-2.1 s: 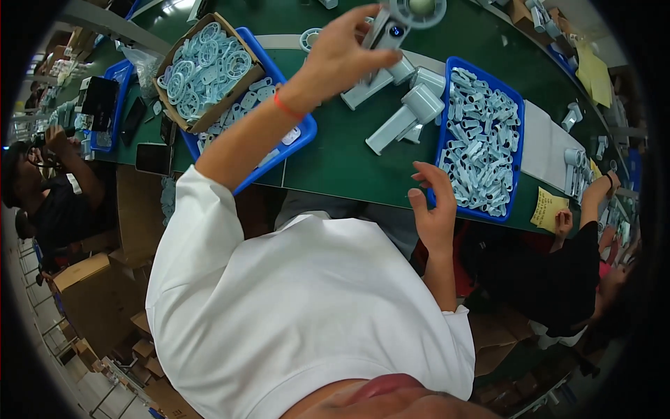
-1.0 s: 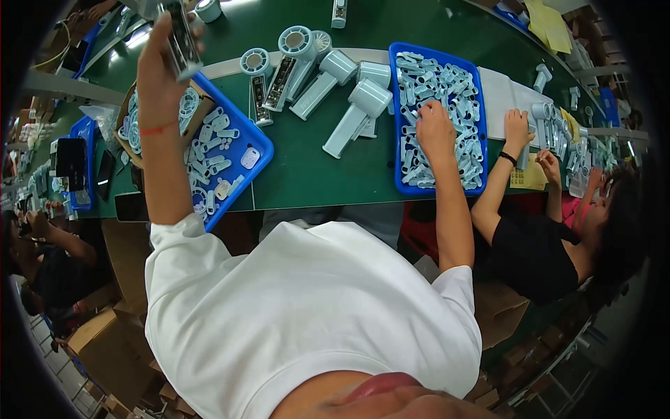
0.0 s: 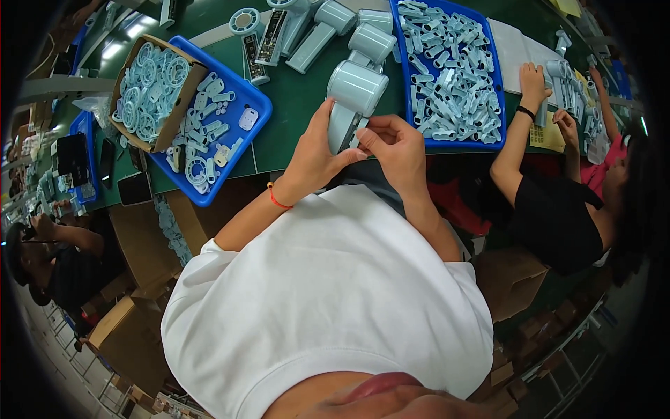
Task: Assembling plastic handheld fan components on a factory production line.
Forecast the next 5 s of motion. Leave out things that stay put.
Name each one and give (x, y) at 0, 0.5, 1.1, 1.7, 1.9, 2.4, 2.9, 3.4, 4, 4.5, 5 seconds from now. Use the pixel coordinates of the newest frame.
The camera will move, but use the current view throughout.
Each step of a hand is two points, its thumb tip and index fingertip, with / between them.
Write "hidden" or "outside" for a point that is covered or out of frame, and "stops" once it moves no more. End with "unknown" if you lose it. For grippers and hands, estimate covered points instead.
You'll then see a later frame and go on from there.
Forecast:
light blue handheld fan: (352, 105) (351, 102) (352, 104) (347, 106) (346, 106) (348, 108) (349, 112) (368, 142) (329, 138) (329, 138) (323, 110)
small light blue handle cover: (359, 132) (360, 132) (358, 135) (354, 134) (352, 134) (352, 133) (350, 132) hidden hidden hidden (338, 129)
left hand: (363, 156)/(333, 97) (358, 153)/(333, 96) (362, 156)/(338, 99) (354, 148)/(335, 102) (351, 147)/(335, 105) (350, 147)/(337, 106) (352, 151)/(343, 115) (330, 183)/(335, 173) (326, 154)/(330, 123) (327, 151)/(331, 125) (332, 148)/(304, 111)
right hand: (360, 133)/(365, 124) (362, 125)/(367, 121) (361, 131)/(364, 126) (356, 129)/(361, 127) (353, 129)/(361, 127) (353, 131)/(362, 130) (348, 137)/(351, 124) (337, 140)/(345, 126) (343, 156)/(339, 122) (337, 152)/(340, 125) (341, 156)/(330, 129)

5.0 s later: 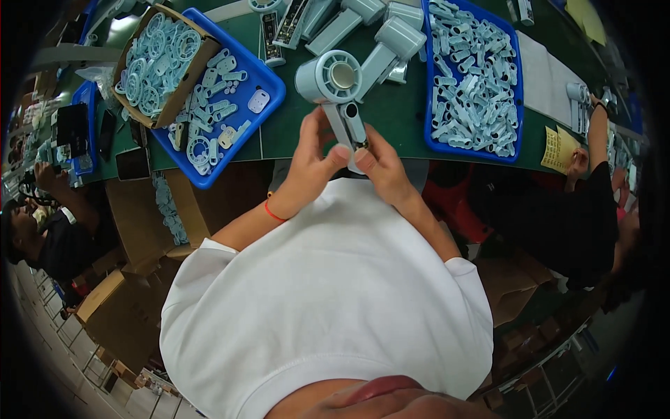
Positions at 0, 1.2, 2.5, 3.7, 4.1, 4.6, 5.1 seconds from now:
light blue handheld fan: (338, 100) outside (351, 17) stops
light blue handheld fan: hidden hidden outside (372, 91) (372, 94) stops
small light blue handle cover: hidden hidden (494, 62) (379, 121) (374, 127) stops
left hand: (346, 141)/(319, 99) (353, 12)/(369, 15) outside (380, 152)/(355, 86) (378, 153)/(355, 90) (372, 142)/(354, 96) (371, 145)/(355, 97)
right hand: (353, 151)/(344, 121) (414, 130)/(410, 123) (480, 68)/(479, 49) (375, 129)/(384, 108) (376, 126)/(380, 114) (373, 122)/(375, 119) (374, 122)/(379, 127)

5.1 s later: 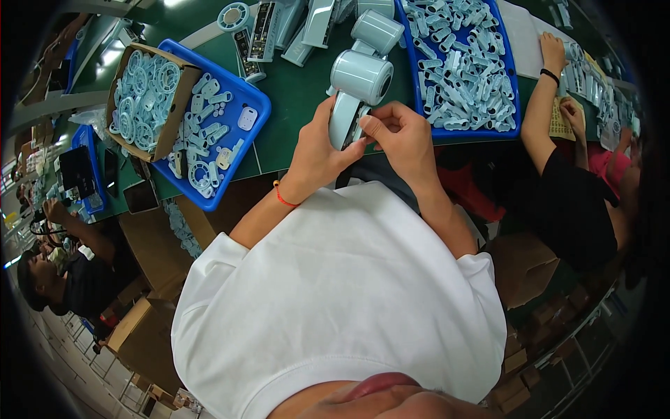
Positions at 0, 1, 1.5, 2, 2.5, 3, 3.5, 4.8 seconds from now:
light blue handheld fan: (355, 93) (365, 125) (332, 137) (332, 136) (330, 135) (332, 134) (333, 131) (375, 117)
small light blue handle cover: (359, 123) hidden hidden hidden hidden hidden hidden (380, 147)
left hand: (363, 142)/(339, 95) (330, 171)/(340, 158) (334, 155)/(329, 121) (336, 152)/(330, 124) (335, 149)/(332, 123) (332, 150)/(329, 121) (336, 147)/(332, 120) outside
right hand: (362, 119)/(369, 122) (342, 129)/(348, 116) (349, 148)/(335, 111) (346, 148)/(340, 120) (343, 147)/(342, 121) (347, 151)/(340, 119) (350, 145)/(345, 118) (361, 155)/(368, 124)

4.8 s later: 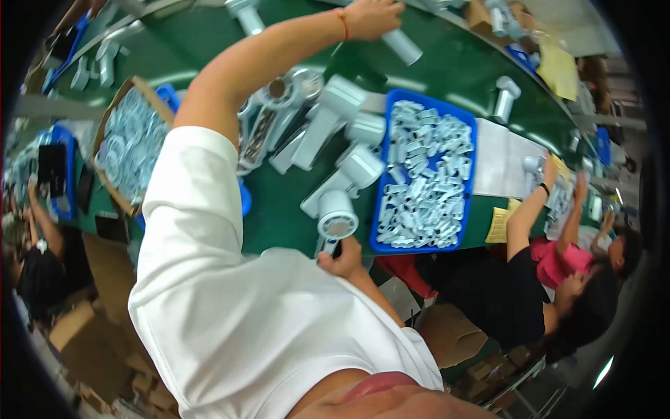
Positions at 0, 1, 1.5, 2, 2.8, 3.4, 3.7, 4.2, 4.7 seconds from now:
light blue handheld fan: (335, 222) (323, 224) (320, 226) (322, 229) (341, 259) (297, 239) (296, 247) (295, 246) (198, 215)
light blue handheld fan: (396, 40) (197, 162) stops
small light blue handle cover: (334, 248) (320, 243) (315, 245) (317, 248) hidden hidden hidden hidden hidden
left hand: (373, 28)/(383, 24) (315, 264)/(303, 206) (306, 263)/(299, 214) (312, 267)/(305, 215) (302, 289)/(313, 293) (292, 248)/(297, 227) (294, 252)/(296, 232) (294, 255)/(297, 235) (196, 222)/(186, 202)
right hand: (316, 252)/(328, 226) (318, 252)/(315, 216) (311, 254)/(312, 222) (303, 263)/(312, 218) (301, 235)/(309, 226) (309, 251)/(311, 224) (304, 253)/(306, 230) (308, 254)/(308, 236) (353, 234)/(353, 227)

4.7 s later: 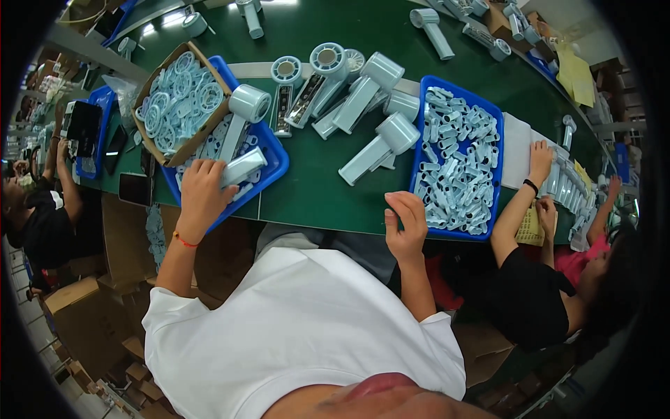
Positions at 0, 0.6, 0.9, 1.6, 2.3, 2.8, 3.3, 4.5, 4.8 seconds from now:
light blue handheld fan: (431, 31) (445, 36) (434, 28) (294, 160) (359, 179) (362, 180) (361, 179) (335, 221) (333, 211)
small light blue handle cover: hidden hidden hidden (377, 199) (359, 204) (360, 205) (359, 201) hidden hidden
left hand: (229, 182)/(225, 159) (467, 63)/(455, 44) (455, 55)/(450, 42) (303, 203)/(311, 165) (356, 229)/(341, 164) (357, 222)/(345, 168) (358, 217)/(346, 171) (339, 268)/(351, 270) (331, 224)/(338, 194)
right hand: (389, 207)/(389, 198) (422, 193)/(427, 182) (426, 189)/(431, 183) (375, 199)/(373, 178) (360, 204)/(365, 196) (362, 201)/(367, 195) (362, 198)/(367, 195) (338, 210)/(347, 197) (349, 223)/(352, 192)

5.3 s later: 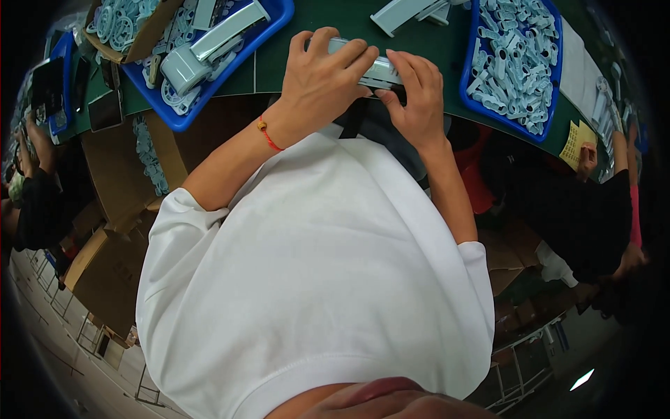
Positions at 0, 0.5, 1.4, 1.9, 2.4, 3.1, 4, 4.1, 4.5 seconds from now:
right hand: (381, 86)/(389, 55) (382, 82)/(391, 51) (439, 98)/(442, 76) (469, 89)/(467, 79) (478, 63)/(474, 55) (438, 95)/(436, 82) (406, 73)/(400, 58) unknown

